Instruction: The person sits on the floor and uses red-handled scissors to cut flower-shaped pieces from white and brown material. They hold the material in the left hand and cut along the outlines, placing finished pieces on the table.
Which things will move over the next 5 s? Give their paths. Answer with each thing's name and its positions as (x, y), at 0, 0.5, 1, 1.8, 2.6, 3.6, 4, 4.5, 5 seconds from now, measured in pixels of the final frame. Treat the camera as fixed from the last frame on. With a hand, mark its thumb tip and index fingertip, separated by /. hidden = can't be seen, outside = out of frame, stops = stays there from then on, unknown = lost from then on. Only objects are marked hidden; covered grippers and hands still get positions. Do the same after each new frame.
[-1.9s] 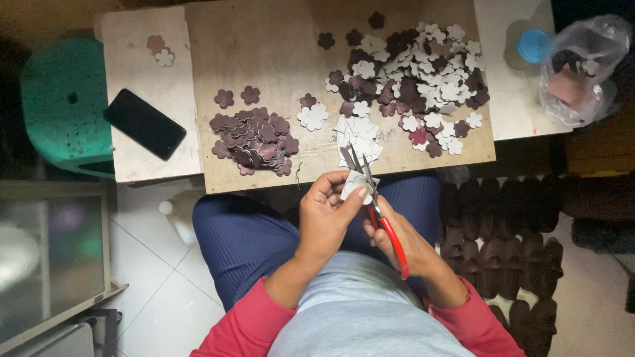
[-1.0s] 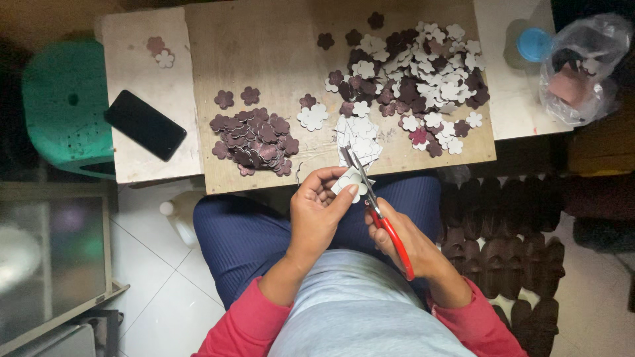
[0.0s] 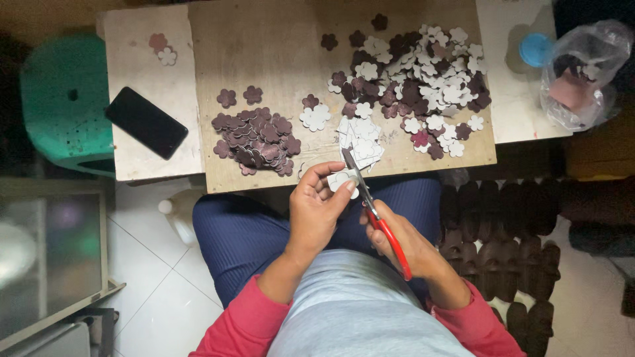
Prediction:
white flower cutout: (343, 183) (344, 184) (341, 182) (336, 178) (335, 179) (358, 185) stops
left hand: (350, 186)/(342, 165) (352, 189)/(342, 166) (346, 186)/(336, 163) (338, 182)/(324, 159) (332, 178)/(316, 157) (362, 194)/(355, 182) (362, 193)/(353, 184) (362, 192)/(356, 178) (357, 192)/(351, 174)
right hand: (370, 234)/(364, 222) (376, 237)/(365, 221) (372, 237)/(370, 230) (369, 239)/(380, 236) (369, 241)/(377, 239) (374, 236)/(358, 204) (371, 234)/(364, 213) (373, 235)/(364, 200) (374, 236)/(366, 212)

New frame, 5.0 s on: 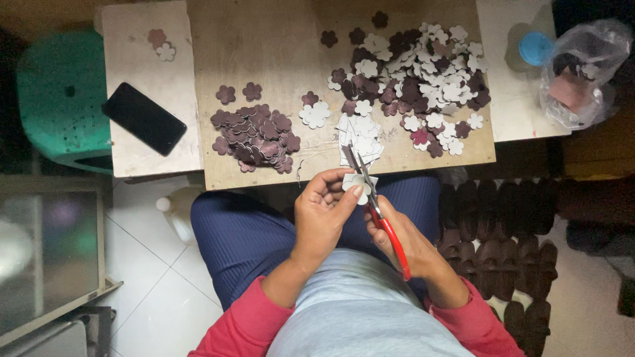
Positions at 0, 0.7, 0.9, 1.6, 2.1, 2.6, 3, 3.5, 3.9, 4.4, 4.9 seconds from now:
white flower cutout: (357, 186) (348, 185) (344, 184) (335, 182) (346, 184) (345, 183) (342, 178) (339, 176) (337, 175) (336, 176) (345, 180)
left hand: (357, 190)/(351, 171) (347, 187)/(340, 168) (344, 185)/(336, 165) (336, 181)/(328, 162) (355, 188)/(346, 167) (352, 188)/(343, 166) (346, 186)/(335, 163) (339, 183)/(328, 159) (336, 181)/(324, 158) (333, 179)/(321, 157) (343, 185)/(337, 167)
right hand: (374, 233)/(365, 210) (371, 234)/(370, 224) (370, 234)/(370, 227) (370, 238)/(373, 233) (373, 235)/(359, 212) (374, 235)/(364, 219) (369, 235)/(367, 222) (368, 235)/(369, 224) (368, 238)/(374, 230) (367, 239)/(379, 234) (374, 235)/(360, 224)

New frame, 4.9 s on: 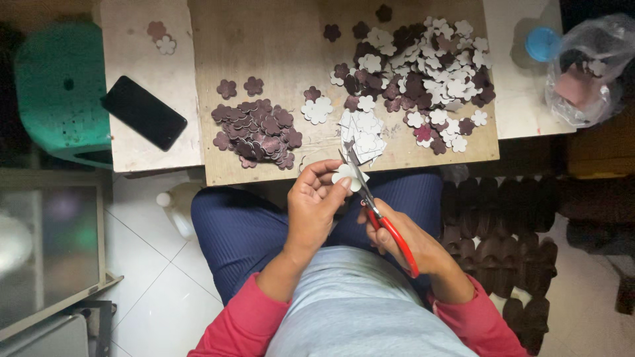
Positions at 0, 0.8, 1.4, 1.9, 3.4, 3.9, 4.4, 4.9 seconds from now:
red-handled scissors: (375, 209) (376, 209) (378, 206) (379, 207) (378, 212) (384, 201) (408, 189) (405, 190)
white flower cutout: (347, 177) (357, 184) (360, 185) (358, 186) (343, 178) (341, 172) (332, 120) (325, 108)
left hand: (345, 181)/(339, 163) (360, 189)/(356, 185) (364, 188)/(358, 171) (360, 189)/(357, 171) (346, 181)/(339, 161) (339, 177)/(333, 156) (325, 131)/(305, 105) (368, 154)/(362, 128)
right hand: (376, 233)/(362, 221) (371, 232)/(364, 208) (378, 230)/(364, 187) (378, 230)/(365, 210) (376, 231)/(376, 226) (381, 220)/(380, 221) (404, 198)/(394, 203) (401, 202)/(394, 205)

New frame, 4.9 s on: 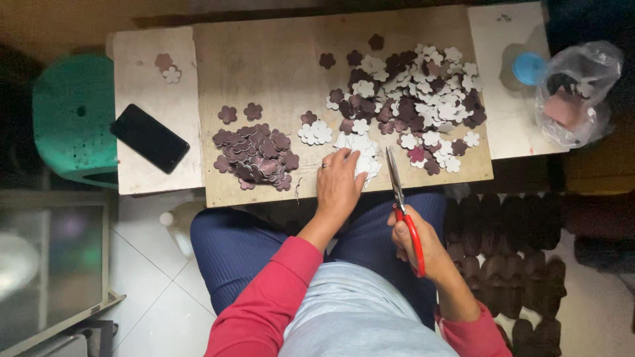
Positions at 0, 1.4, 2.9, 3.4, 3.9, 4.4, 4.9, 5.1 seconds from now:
red-handled scissors: (401, 210) (379, 227) (379, 228) (380, 231) (381, 233) (379, 227) stops
left hand: (365, 175)/(358, 149) (352, 203)/(342, 181) (359, 204)/(347, 178) (358, 205)/(347, 177) (351, 204)/(340, 176) (354, 199)/(341, 179) (355, 201)/(341, 175) (353, 200)/(340, 173)
right hand: (397, 222)/(391, 224) (376, 251)/(365, 228) (376, 252)/(368, 229) (381, 254)/(370, 238) (377, 254)/(376, 247) (376, 247)/(366, 231) (378, 248)/(367, 232) (378, 248)/(370, 236)

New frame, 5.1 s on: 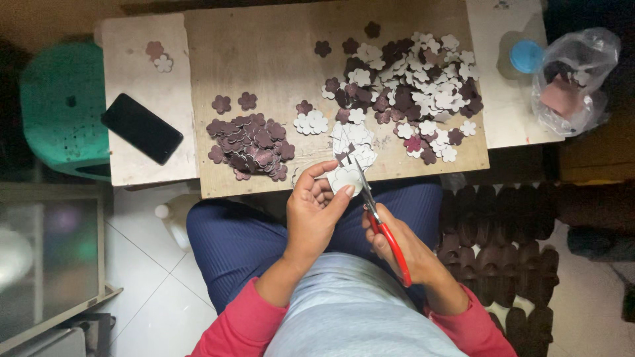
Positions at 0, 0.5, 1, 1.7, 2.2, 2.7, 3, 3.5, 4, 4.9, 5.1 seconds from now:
white square piece with flower outline: (344, 180) (342, 180) (338, 179) (348, 184) (358, 189) (358, 190) (358, 188) (358, 189) (356, 189) (345, 187) (346, 181)
left hand: (350, 190)/(336, 163) (344, 188)/(329, 161) (338, 184)/(323, 158) (345, 188)/(335, 166) (358, 198)/(350, 185) (362, 198)/(356, 189) (360, 193)/(353, 178) (362, 197)/(356, 179) (358, 196)/(353, 177) (345, 189)/(337, 168) (349, 187)/(337, 163)
right hand: (375, 237)/(366, 226) (372, 238)/(372, 234) (370, 242)/(378, 238) (376, 238)/(363, 229) (380, 238)/(359, 219) (373, 239)/(367, 224) (377, 238)/(364, 219) (384, 241)/(361, 214) (384, 241)/(367, 220) (380, 241)/(376, 237) (379, 238)/(374, 233)

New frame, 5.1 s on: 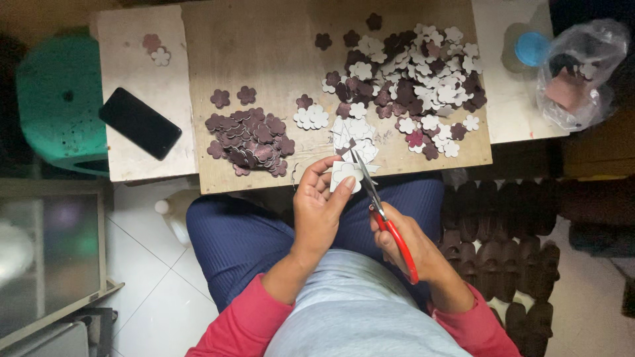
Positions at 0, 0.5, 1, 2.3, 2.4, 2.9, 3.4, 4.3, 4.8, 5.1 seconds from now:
white square piece with flower outline: (346, 177) (352, 183) (346, 180) (338, 175) (338, 176) (350, 180) (364, 184) (362, 190) stops
left hand: (350, 183)/(338, 158) (358, 188)/(347, 165) (352, 187)/(339, 160) (339, 177)/(323, 153) (338, 177)/(321, 152) (349, 183)/(341, 161) (365, 192)/(356, 182) (366, 196)/(360, 176) stops
right hand: (380, 235)/(375, 230) (380, 234)/(365, 215) (378, 234)/(373, 226) (373, 241)/(381, 238) (372, 242)/(382, 239) (381, 234)/(363, 222) (380, 234)/(363, 210) (382, 237)/(367, 199) (383, 237)/(368, 209) (384, 236)/(372, 219)

